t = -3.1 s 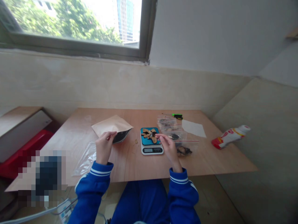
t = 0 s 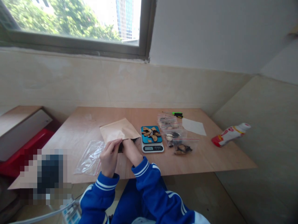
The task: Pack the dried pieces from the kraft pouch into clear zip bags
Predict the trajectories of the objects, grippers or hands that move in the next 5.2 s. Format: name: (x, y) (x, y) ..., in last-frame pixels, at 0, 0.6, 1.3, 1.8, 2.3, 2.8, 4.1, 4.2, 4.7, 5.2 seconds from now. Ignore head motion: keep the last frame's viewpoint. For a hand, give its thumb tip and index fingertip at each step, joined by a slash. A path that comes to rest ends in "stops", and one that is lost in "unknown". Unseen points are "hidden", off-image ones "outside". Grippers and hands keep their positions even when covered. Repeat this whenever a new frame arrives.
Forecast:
kraft paper pouch: (120, 131) (118, 124) stops
clear zip bag: (89, 157) (89, 157) (89, 157) (94, 155) (129, 142) (144, 146) (149, 140) (149, 140) (146, 142) (148, 140)
bunch of dried brown slices: (151, 133) (151, 133) (151, 133) (151, 133) (151, 133) (151, 133) (150, 132) (150, 132) (155, 131) (142, 137)
left hand: (119, 144)/(122, 140) (121, 135)/(123, 135) (106, 153)/(105, 149) (99, 157)/(99, 158) (125, 159)/(124, 159) (125, 155)/(122, 160) (121, 139)/(119, 145) (121, 139)/(120, 145) (124, 137)/(123, 141) (128, 136)/(128, 139)

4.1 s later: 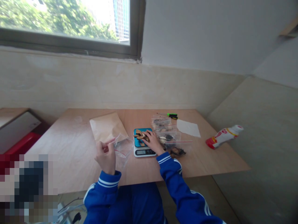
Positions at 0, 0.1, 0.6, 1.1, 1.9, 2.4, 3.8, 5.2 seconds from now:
bunch of dried brown slices: (142, 136) (142, 136) (147, 134) (129, 142) (122, 149) (121, 149) (125, 147) (120, 151)
left hand: (109, 144)/(107, 150) (110, 144)/(108, 150) (113, 142)/(112, 146) (117, 141)/(118, 144) (112, 143)/(111, 148) (111, 144)/(110, 150) (117, 141)/(116, 145) (111, 144)/(111, 148)
right hand: (143, 139)/(143, 133) (144, 138)/(143, 133) (148, 134)/(146, 132) (132, 140)/(130, 141) (133, 140)/(131, 131) (141, 138)/(143, 132) (137, 127)/(132, 126) (136, 134)/(134, 133)

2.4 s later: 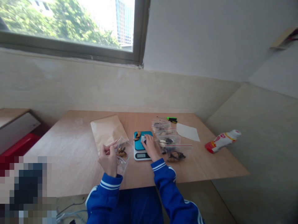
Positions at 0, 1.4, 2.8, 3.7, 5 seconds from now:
clear zip bag: (122, 156) (125, 153) (121, 156) (119, 157) (113, 161)
bunch of dried brown slices: (122, 152) (126, 150) (121, 153) (119, 156) (113, 160)
left hand: (112, 147)/(111, 152) (118, 144)/(117, 148) (111, 146)/(111, 150) (108, 148)/(109, 152) (102, 151)/(101, 156)
right hand: (141, 141)/(143, 136) (138, 130)/(133, 129) (136, 137)/(135, 136) (137, 142)/(134, 138) (143, 147)/(141, 144)

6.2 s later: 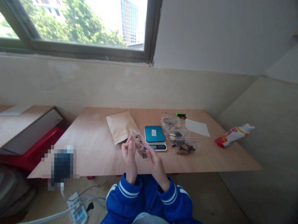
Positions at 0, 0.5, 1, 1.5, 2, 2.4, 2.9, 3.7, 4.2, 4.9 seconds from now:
clear zip bag: (141, 146) (147, 153) (148, 155) (147, 154) (144, 154) (143, 152) (143, 154) (145, 157) (181, 148) (182, 148)
bunch of dried brown slices: (141, 148) (147, 156) (148, 159) (147, 157) (143, 156) (143, 154) (143, 155) (145, 160) (182, 150) (181, 150)
left hand: (130, 142)/(131, 145) (133, 143)/(134, 144) (132, 144)/(132, 146) (134, 144)/(134, 143) (134, 146)/(134, 147) (133, 145)/(134, 148) (139, 149)/(139, 149) (140, 150)/(140, 148) unknown
right hand: (147, 151)/(143, 143) (163, 146)/(158, 148) (167, 145)/(161, 148) (161, 147)/(159, 148) (155, 150)/(155, 151) (151, 147)/(150, 149) (147, 148)/(145, 149) (149, 149)/(147, 152) (182, 141)/(181, 142) (186, 142)/(188, 140)

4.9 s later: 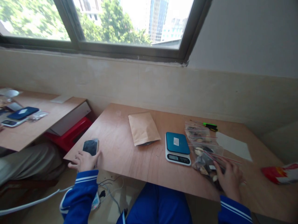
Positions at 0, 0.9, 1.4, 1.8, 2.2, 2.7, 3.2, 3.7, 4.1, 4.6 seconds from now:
kraft paper pouch: (144, 129) (144, 129) (144, 123) (146, 127) (150, 123) (146, 127) (148, 128) stops
clear zip bag: (209, 167) (210, 164) (210, 162) (209, 162) (209, 162) (210, 167) (191, 167) (164, 162) (158, 159) (165, 171)
bunch of dried brown slices: (208, 170) (207, 166) (205, 164) (205, 164) (204, 163) (207, 168) (189, 168) (160, 156) hidden hidden
left hand: (99, 148)/(80, 151) (142, 157)/(142, 148) (140, 129)/(141, 127) (139, 123)/(140, 121) (143, 127)/(145, 126) (140, 143)/(141, 140) (189, 179)/(193, 181) (171, 163)/(171, 167) (164, 162)/(166, 168) (163, 163)/(164, 169)
right hand: (217, 162)/(219, 159) (213, 167)/(216, 160) (214, 166)/(216, 159) (214, 167)/(216, 159) (214, 167)/(216, 159) (219, 164)/(219, 161) (203, 168)/(201, 169) (172, 166)/(166, 162) (165, 165)/(165, 168) (167, 165)/(166, 167)

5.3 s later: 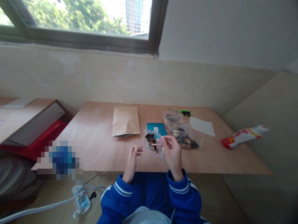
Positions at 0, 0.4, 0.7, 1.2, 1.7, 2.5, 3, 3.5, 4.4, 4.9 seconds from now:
kraft paper pouch: (126, 121) (126, 121) (126, 121) (126, 121) (126, 121) (127, 121) (130, 121) (126, 122) (127, 122) (132, 121)
clear zip bag: (153, 143) (141, 148) (141, 150) (137, 153) (133, 151) stops
bunch of dried brown slices: (152, 142) (139, 149) (138, 150) (137, 150) (144, 144) (154, 142) (147, 112) (134, 117) hidden hidden
left hand: (137, 147)/(141, 151) (135, 147)/(141, 147) (131, 148)/(140, 151) (130, 148)/(136, 148) (127, 145)/(131, 145) (120, 134)/(122, 126) (128, 116)/(129, 116) (126, 113)/(126, 113) (126, 112)/(127, 112) (128, 126)/(130, 124)
right hand: (163, 137)/(163, 139) (155, 142)/(156, 139) (144, 146)/(146, 143) (132, 150)/(133, 143) (142, 142)/(143, 138) (155, 140)/(155, 138) (146, 112)/(147, 105) (134, 119)/(129, 112) (132, 115)/(129, 113) (152, 135)/(153, 132)

